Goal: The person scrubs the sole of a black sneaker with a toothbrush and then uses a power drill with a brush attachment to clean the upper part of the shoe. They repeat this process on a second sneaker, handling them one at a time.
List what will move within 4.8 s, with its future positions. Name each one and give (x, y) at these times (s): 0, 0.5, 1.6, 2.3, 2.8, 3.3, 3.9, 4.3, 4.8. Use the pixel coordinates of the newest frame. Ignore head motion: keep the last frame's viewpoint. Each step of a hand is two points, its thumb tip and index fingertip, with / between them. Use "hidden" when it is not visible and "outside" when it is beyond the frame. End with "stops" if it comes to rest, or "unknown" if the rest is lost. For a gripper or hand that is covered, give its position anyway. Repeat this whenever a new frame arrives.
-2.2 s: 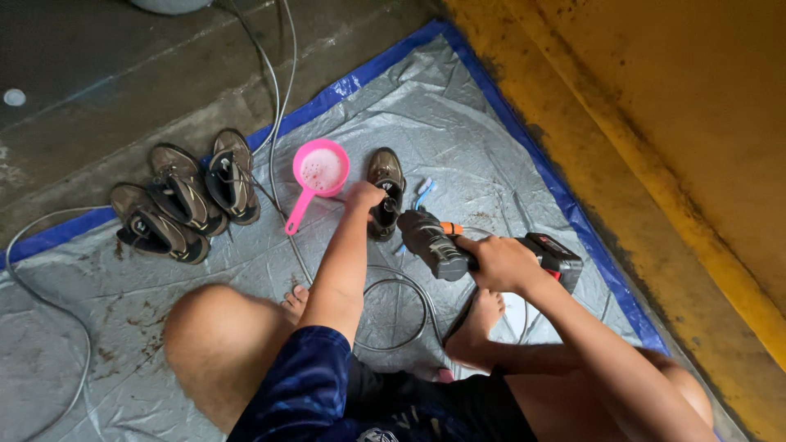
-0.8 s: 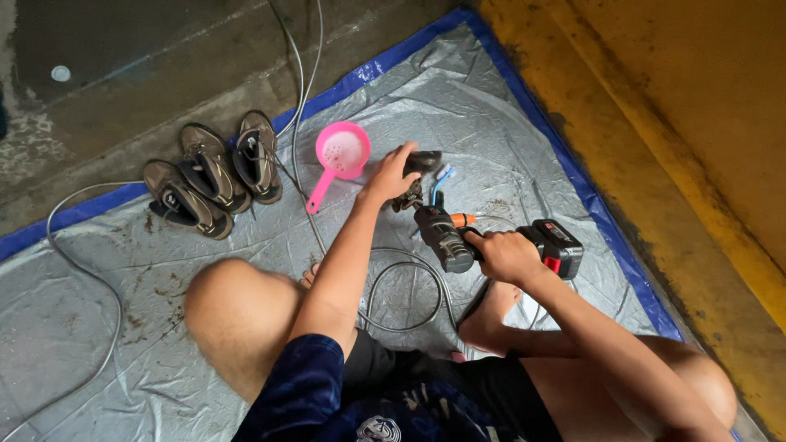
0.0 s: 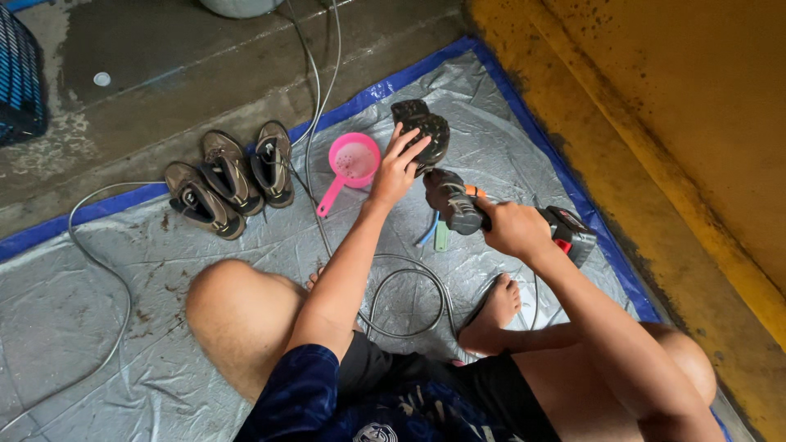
brown hiking shoe: (424, 135) (408, 125) (417, 171) (426, 161) (424, 157) (423, 154) (432, 145) (432, 143) (435, 121)
black cordless drill-style washer gun: (491, 217) (497, 240) (486, 254) (483, 243) (479, 226) (485, 226) (476, 209) stops
left hand: (413, 156)/(431, 138) (405, 112)/(391, 87) (414, 148)/(407, 132) (433, 154)/(434, 127) (433, 153)/(437, 129) (432, 144)/(436, 122) (431, 139)/(439, 125) (421, 144)/(430, 131) (425, 135)/(437, 123)
right hand: (486, 231)/(475, 204) (502, 259)/(487, 233) (493, 265)/(475, 250) (491, 258)/(474, 239) (484, 236)/(469, 220) (489, 237)/(473, 220) (479, 219)/(459, 199) (474, 221)/(454, 200) (475, 222)/(464, 207)

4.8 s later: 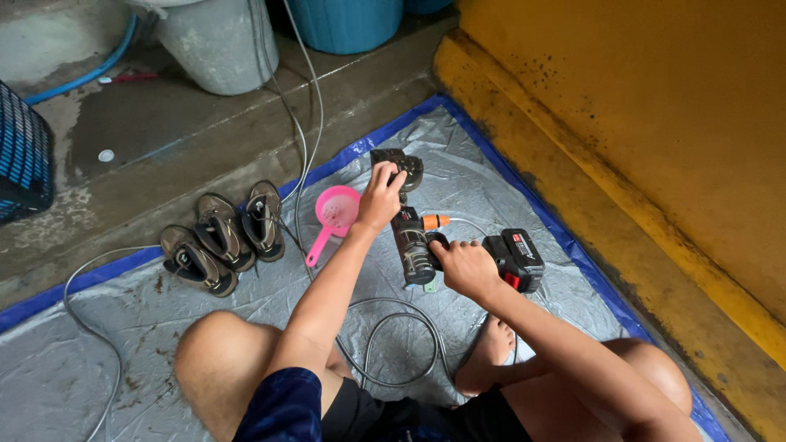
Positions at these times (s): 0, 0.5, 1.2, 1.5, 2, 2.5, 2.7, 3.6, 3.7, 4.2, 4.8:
brown hiking shoe: (403, 171) (401, 181) (386, 199) (390, 199) (398, 218) (396, 217) (403, 214) (419, 218) (420, 219) (399, 222) (396, 222)
black cordless drill-style washer gun: (448, 253) (457, 252) (441, 264) (429, 279) (427, 303) (428, 289) (447, 286) (452, 300) (452, 301) (457, 287) (470, 271)
left hand: (396, 184)/(405, 173) (402, 170)/(401, 152) (393, 230)/(394, 208) (388, 228)/(392, 223) (392, 244)/(391, 245) (382, 248)/(373, 212) (402, 253)/(409, 221) (406, 256)/(430, 229) (410, 257)/(430, 229) (389, 232)/(389, 213) (387, 233)/(386, 215)
right hand: (449, 260)/(438, 247) (461, 266)/(449, 250) (441, 271)/(434, 258) (426, 287)/(422, 275) (426, 313)/(421, 298) (427, 299)/(422, 288) (446, 293)/(439, 277) (449, 306)/(446, 295) (449, 309)/(445, 294) (455, 302)/(447, 283) (471, 289)/(456, 263)

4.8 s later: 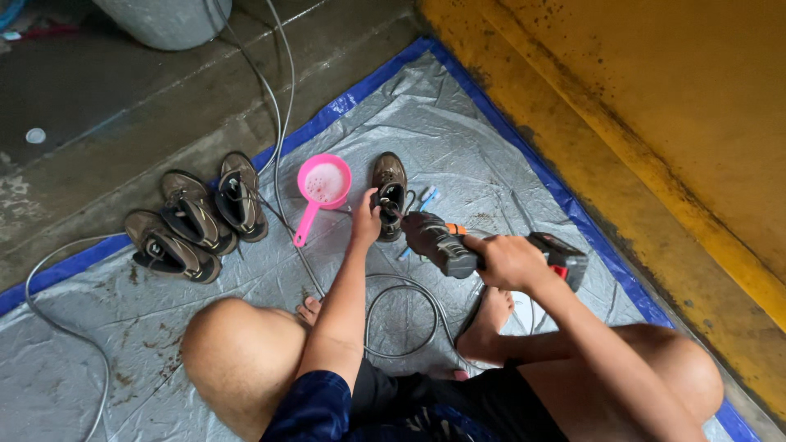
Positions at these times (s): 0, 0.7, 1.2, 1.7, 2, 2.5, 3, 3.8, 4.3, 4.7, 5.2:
black cordless drill-style washer gun: (476, 250) (494, 247) (501, 240) (541, 248) (523, 248) (508, 245) (511, 247) (514, 254) (508, 256) (491, 254) (476, 245)
left hand: (380, 205)/(377, 185) (379, 206)/(378, 185) (396, 230)/(387, 187) (426, 231)/(429, 193) (425, 232)/(427, 194) (421, 231)/(420, 191) (421, 232)/(419, 192) (419, 231)/(417, 191) (407, 231)/(404, 189) (392, 199)/(386, 185) (370, 176)/(372, 172)
right hand: (480, 270)/(461, 242) (505, 266)/(478, 239) (505, 256)/(483, 231) (543, 266)/(523, 237) (525, 265)/(503, 242) (515, 264)/(491, 243) (518, 263)/(487, 240) (520, 273)/(490, 245) (510, 276)/(487, 245) (496, 271)/(466, 244) (483, 266)/(457, 233)

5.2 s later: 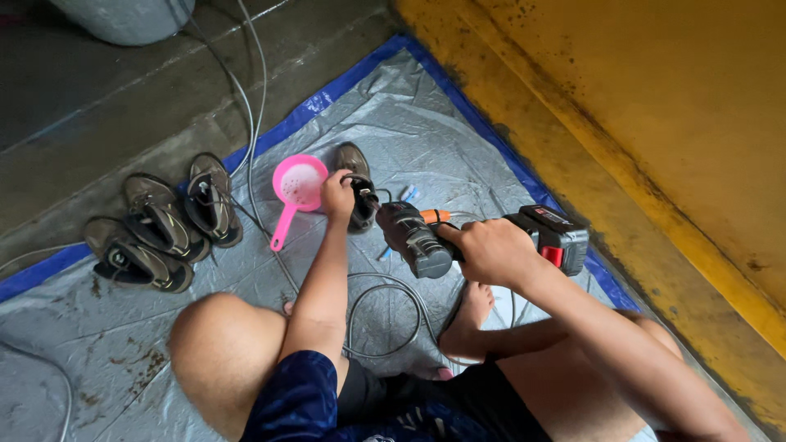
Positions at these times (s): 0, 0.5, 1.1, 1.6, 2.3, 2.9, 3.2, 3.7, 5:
brown hiking shoe: (357, 185) (345, 182) (364, 178) (355, 198) (343, 212) (337, 203) (345, 201) (364, 188) (359, 170)
black cordless drill-style washer gun: (459, 242) (436, 233) (443, 239) (429, 248) (448, 251) (472, 253) (483, 243) (484, 232) (419, 233)
left hand: (349, 174)/(351, 170) (347, 189)/(345, 195) (351, 213)/(347, 203) (355, 223)/(343, 219) (366, 203)/(341, 204) (356, 207)/(333, 198) (362, 199)/(336, 202) (359, 183)/(341, 180) (325, 202)/(317, 195)
right hand: (467, 263)/(440, 231) (444, 251)/(421, 225) (448, 255)/(437, 235) (437, 259)/(422, 247) (456, 271)/(435, 255) (485, 276)/(457, 251) (490, 261)/(465, 234) (483, 251)/(471, 222) (429, 251)/(416, 221)

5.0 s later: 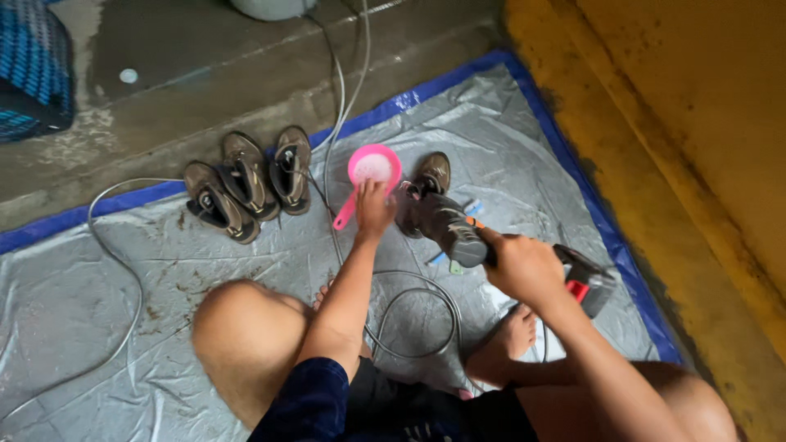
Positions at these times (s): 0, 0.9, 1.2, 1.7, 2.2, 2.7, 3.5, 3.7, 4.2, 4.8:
black cordless drill-style washer gun: (481, 248) (423, 200) (435, 207) (520, 228) (545, 259) (548, 260) (545, 251) (543, 252) (541, 245) (545, 239)
pink plastic water scoop: (372, 171) (368, 173) (362, 178) (355, 187) stops
left hand: (392, 197)/(387, 189) (365, 198)/(358, 200) (361, 201)/(339, 191) (435, 212)/(430, 206) (414, 200)/(407, 192) (413, 198)/(408, 181) (410, 199)/(402, 188) (414, 202)/(403, 190) (417, 200)/(405, 193) (408, 201)/(403, 195)
right hand: (487, 269)/(481, 236) (416, 218)/(425, 198) (428, 221)/(437, 204) (515, 241)/(513, 220) (544, 278)/(530, 248) (556, 282)/(539, 246) (545, 269)/(533, 239) (538, 267)/(530, 240) (536, 257)/(536, 244) (538, 254)/(539, 235)

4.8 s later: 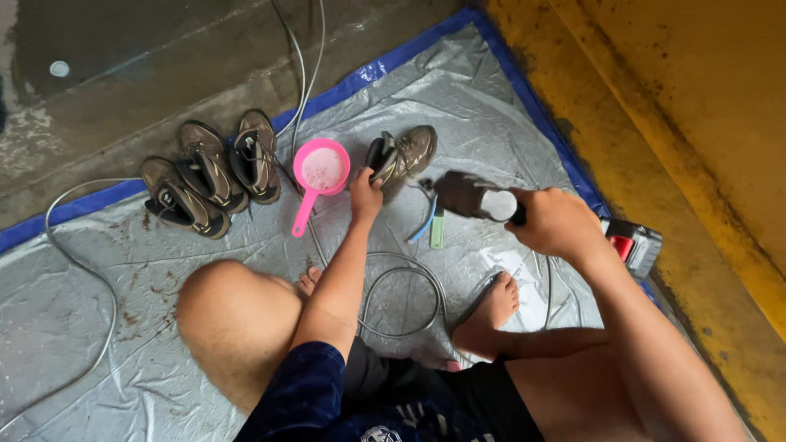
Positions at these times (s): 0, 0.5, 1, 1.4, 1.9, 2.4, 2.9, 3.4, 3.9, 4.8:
black cordless drill-style washer gun: (516, 210) (520, 202) (512, 189) (521, 189) (521, 190) (501, 209) (506, 212) (509, 209) (509, 198) (514, 190)
left hand: (380, 178)/(374, 172) (395, 170)/(393, 162) (406, 161)/(402, 156) (403, 136)/(398, 142) (390, 153)/(379, 120) (381, 184)/(379, 169) (381, 178)/(379, 184) (386, 190)/(377, 164) (375, 180)/(361, 148) (378, 182)/(360, 149)
right hand: (508, 227)/(509, 206) (508, 221)/(517, 203) (499, 209)/(505, 187) (508, 208)/(516, 182) (510, 209)/(521, 193) (489, 230)/(496, 211) (493, 234)/(507, 217) (494, 231)/(509, 215) (498, 219)/(508, 203) (504, 208)/(510, 183)

